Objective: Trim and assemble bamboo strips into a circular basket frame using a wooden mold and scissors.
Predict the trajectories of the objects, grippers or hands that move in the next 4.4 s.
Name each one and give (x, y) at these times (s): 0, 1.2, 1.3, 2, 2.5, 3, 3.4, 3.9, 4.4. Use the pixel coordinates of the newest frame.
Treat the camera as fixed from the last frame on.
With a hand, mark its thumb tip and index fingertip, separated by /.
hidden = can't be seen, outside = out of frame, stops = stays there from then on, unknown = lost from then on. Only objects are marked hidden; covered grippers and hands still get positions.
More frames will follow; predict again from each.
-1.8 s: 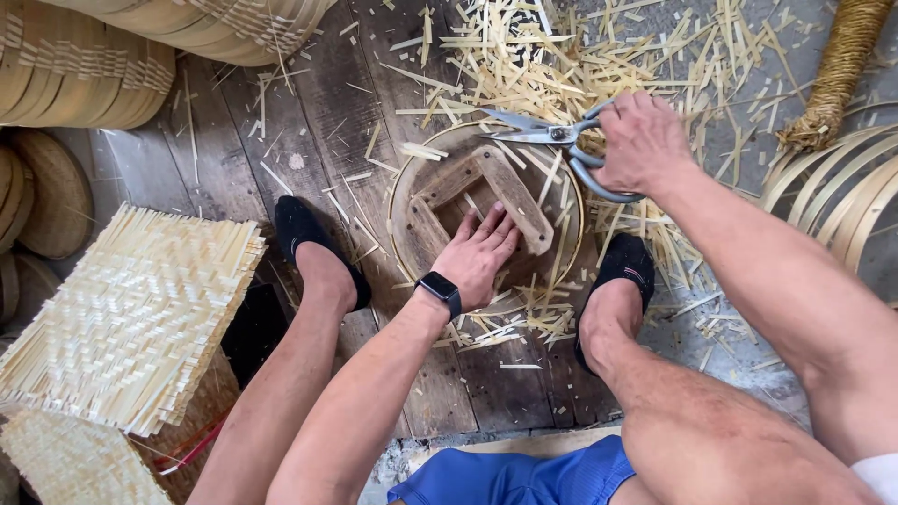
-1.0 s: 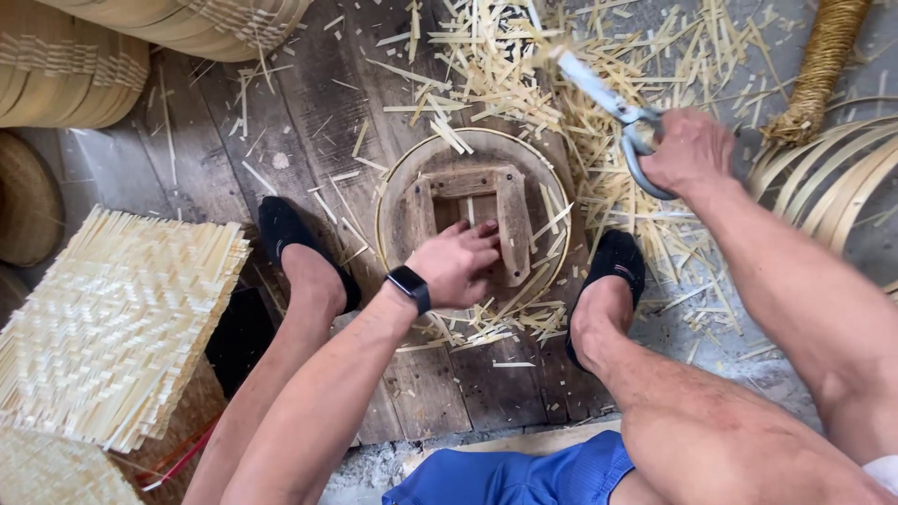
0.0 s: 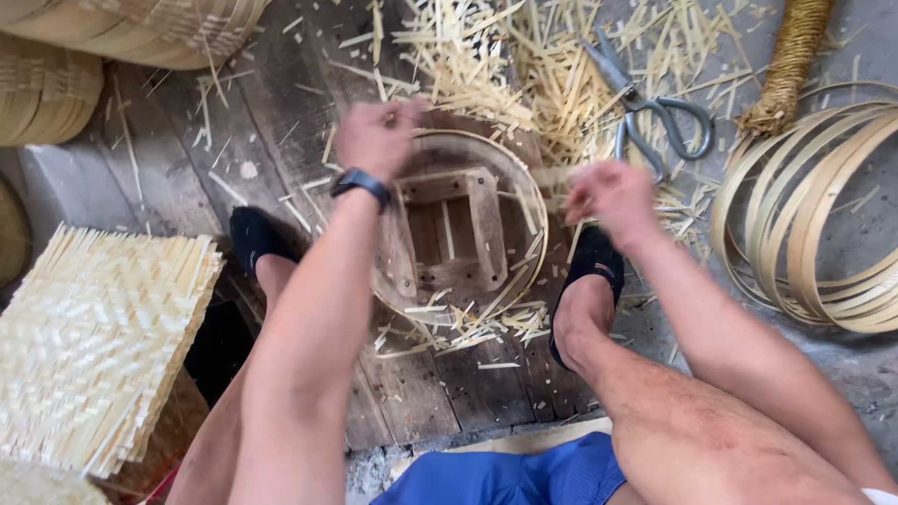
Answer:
round wooden mold: (449, 229) (447, 174) (448, 170) (445, 186) (587, 243) (540, 211) (497, 221) (442, 234) (442, 234)
round woven bamboo tray: (449, 230) (451, 173) (451, 169) (381, 172) (345, 154) (419, 177) (440, 183) (381, 46) outside
left hand: (414, 112)/(398, 138) (425, 265)/(418, 270) (434, 272)/(424, 276) (390, 244)/(359, 236) (236, 198)/(263, 195) (286, 153)/(304, 161) (576, 225)/(544, 179) (306, 185)/(325, 160) outside
right hand: (590, 166)/(588, 175) (547, 211)/(551, 203) (545, 209)/(552, 204) (455, 177)/(439, 154) (618, 177)/(551, 170) (584, 208)/(542, 224) (575, 238)/(567, 249) (583, 242)/(579, 253) (578, 248)/(578, 259)

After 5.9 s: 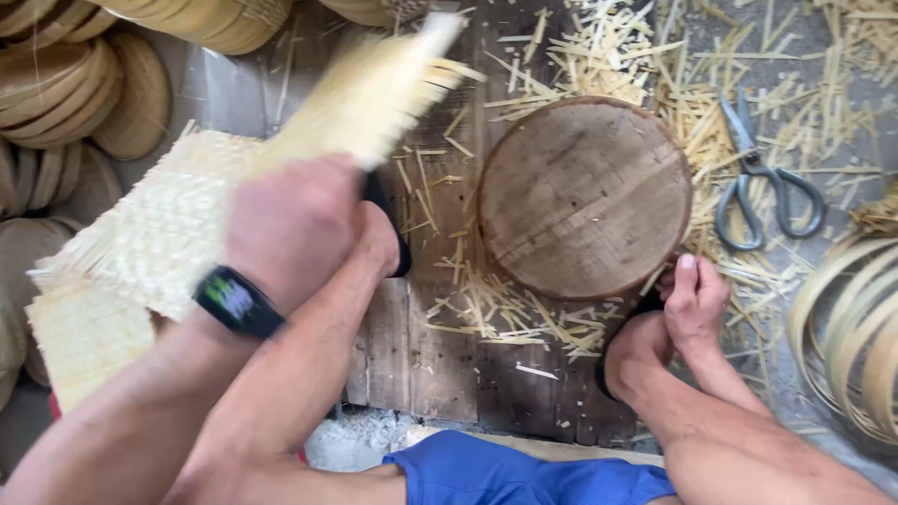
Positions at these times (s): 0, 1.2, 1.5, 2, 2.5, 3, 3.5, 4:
woven bamboo mat: (358, 112) (629, 180) (641, 175) (577, 188) stops
bamboo hoop: hidden hidden hidden hidden outside outside (692, 165) (642, 190)
left hand: (408, 240)/(421, 193) (544, 243)/(536, 237) (540, 239)/(530, 237) (483, 205)/(470, 192) (487, 205)/(442, 177) (488, 169)/(434, 136) (468, 146)/(512, 130) (441, 137)/(456, 160)
right hand: (685, 259)/(674, 269) (573, 257)/(582, 209) (578, 260)/(588, 221) (717, 244)/(761, 214) outside outside outside outside/(876, 151)

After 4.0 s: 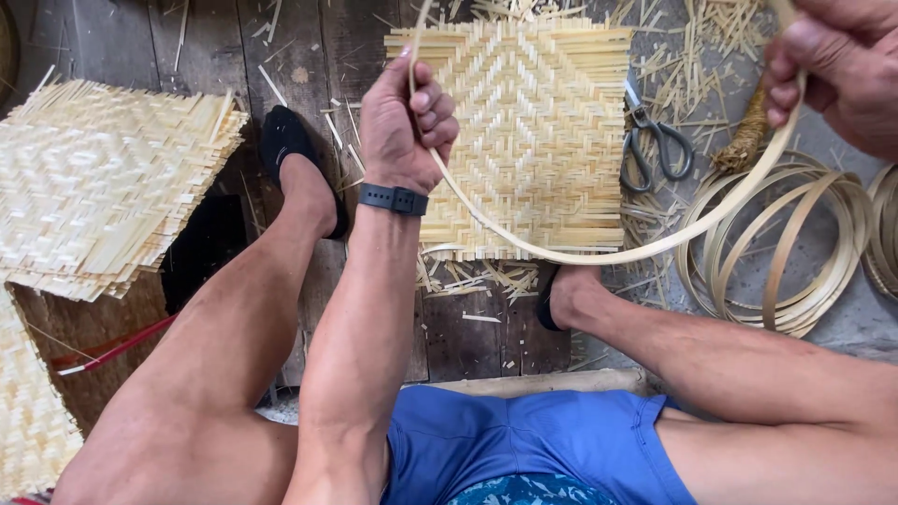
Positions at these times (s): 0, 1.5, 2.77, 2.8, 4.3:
bamboo hoop: (603, 91) (516, 112) (513, 126) (513, 126) (523, 121)
left hand: (399, 48)/(419, 72) (402, 92)/(397, 84) (417, 139)/(409, 131) (417, 139)/(410, 131) (516, 8)/(501, 42)
right hand: (804, 27)/(774, 47) (624, 92)/(634, 68) (608, 119)/(621, 109) (608, 119)/(621, 110) (537, 10)/(546, 38)

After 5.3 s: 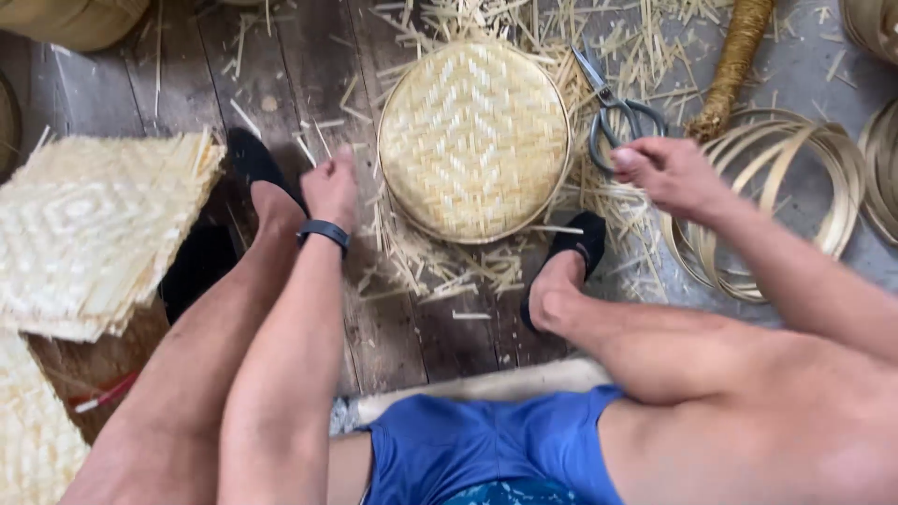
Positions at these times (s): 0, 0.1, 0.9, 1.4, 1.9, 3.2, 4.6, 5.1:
large metal scissors: (608, 100) (608, 100) (608, 100) (615, 130) (579, 161) (565, 124) (556, 136) (556, 137)
round wooden mold: hidden hidden (479, 156) (474, 162) (471, 161) (478, 164) (463, 174) (460, 175)
woven bamboo mat: (473, 140) (474, 158) (479, 158) (474, 164) (471, 164) (476, 165) (461, 172) (459, 173)
bamboo hoop: (473, 143) (474, 161) (479, 158) (474, 164) (471, 164) (478, 165) (463, 174) (461, 175)
left hand: (344, 147)/(350, 164) (364, 152)/(382, 172) (352, 135)/(373, 143) (528, 155)/(463, 111) (522, 182)/(480, 121) (503, 220)/(527, 161) (502, 228)/(477, 154) (491, 240)/(480, 162)
right hand: (621, 152)/(617, 155) (585, 142)/(579, 148) (600, 127)/(579, 128) (621, 181)/(638, 156) (578, 187)/(615, 168) (576, 141)/(610, 122) (586, 145)/(603, 142) (590, 142)/(603, 143)

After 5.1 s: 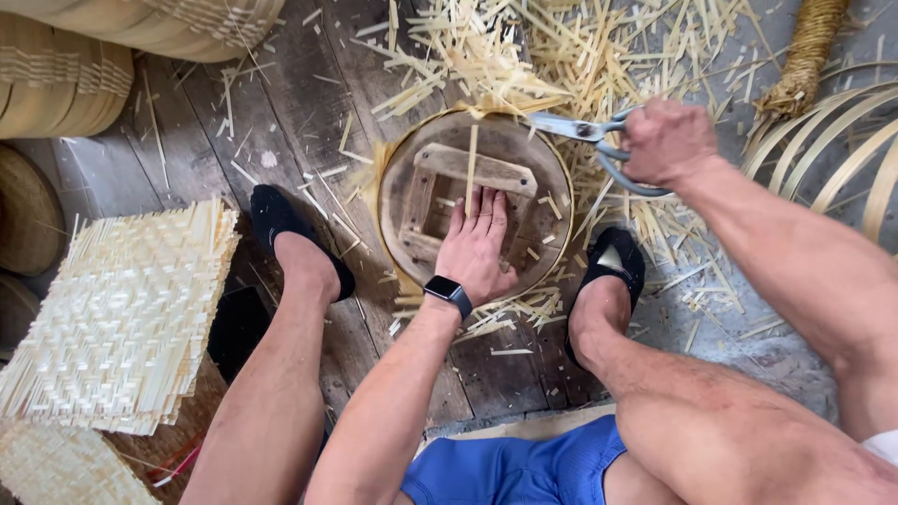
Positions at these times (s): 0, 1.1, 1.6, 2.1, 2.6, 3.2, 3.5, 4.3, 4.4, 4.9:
large metal scissors: (589, 132) (612, 129) (597, 130) (601, 128) (596, 146) (593, 134) (554, 119) (596, 131) (579, 130) (589, 124)
left hand: (516, 271)/(494, 189) (538, 226)/(473, 163) (527, 253)/(495, 172) (517, 263)/(518, 186) (517, 259)/(518, 186) (521, 251)/(497, 190) (553, 226)/(484, 180) (521, 282)/(505, 204) (523, 284)/(507, 206) (491, 305)/(505, 225)
right hand: (631, 138)/(648, 135) (622, 153)/(665, 137) (618, 145)/(650, 132) (619, 153)/(655, 131) (620, 160)/(652, 164) (618, 145)/(646, 137) (579, 143)/(612, 107) (621, 142)/(647, 131) (589, 140)/(627, 115) (598, 146)/(643, 109)

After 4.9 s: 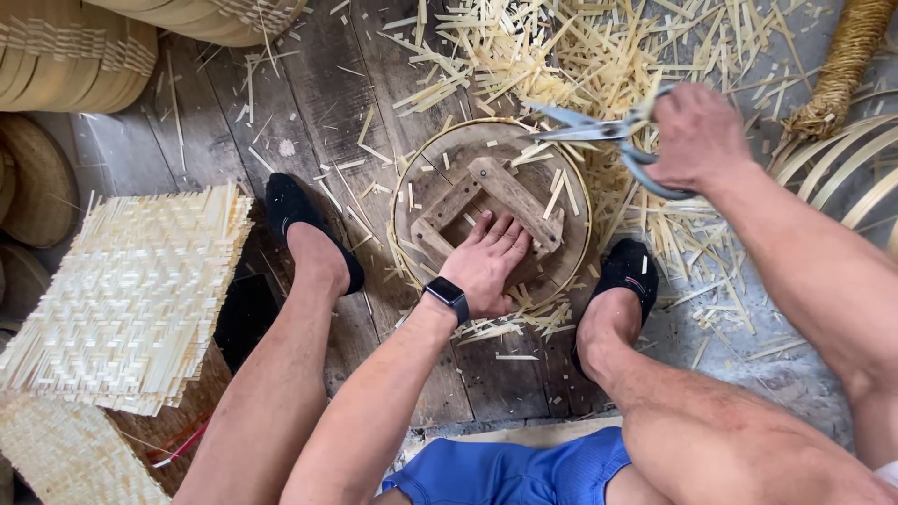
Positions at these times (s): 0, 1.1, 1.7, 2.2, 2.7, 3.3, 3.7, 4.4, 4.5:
large metal scissors: (615, 130) (617, 168) (697, 107) (689, 110) stops
round wooden mold: (490, 216) (489, 224) (495, 222) (495, 222) (495, 222) (501, 193) (498, 201) (618, 189) (641, 208)
woven bamboo mat: (490, 217) (490, 224) (501, 215) (503, 208) (492, 223) (498, 195) (496, 203) (448, 145) (424, 149)
bamboo hoop: (490, 217) (490, 224) (501, 215) (503, 208) (492, 223) (498, 195) (496, 203) (448, 145) (424, 149)
left hand: (506, 306)/(525, 226) (497, 300)/(519, 251) (523, 115)/(518, 112) (547, 123)/(525, 125) (411, 183)/(409, 185) (458, 282)/(448, 279) (447, 278)/(433, 280) (373, 222)/(383, 197) (328, 211)/(361, 211)
right hand: (624, 152)/(672, 118) (619, 194)/(666, 167) (668, 165)/(696, 142) (584, 191)/(594, 193) (580, 235)/(585, 234) (591, 233)/(596, 228) (584, 228)/(598, 214) (724, 163)/(643, 133) (756, 195)/(679, 143)

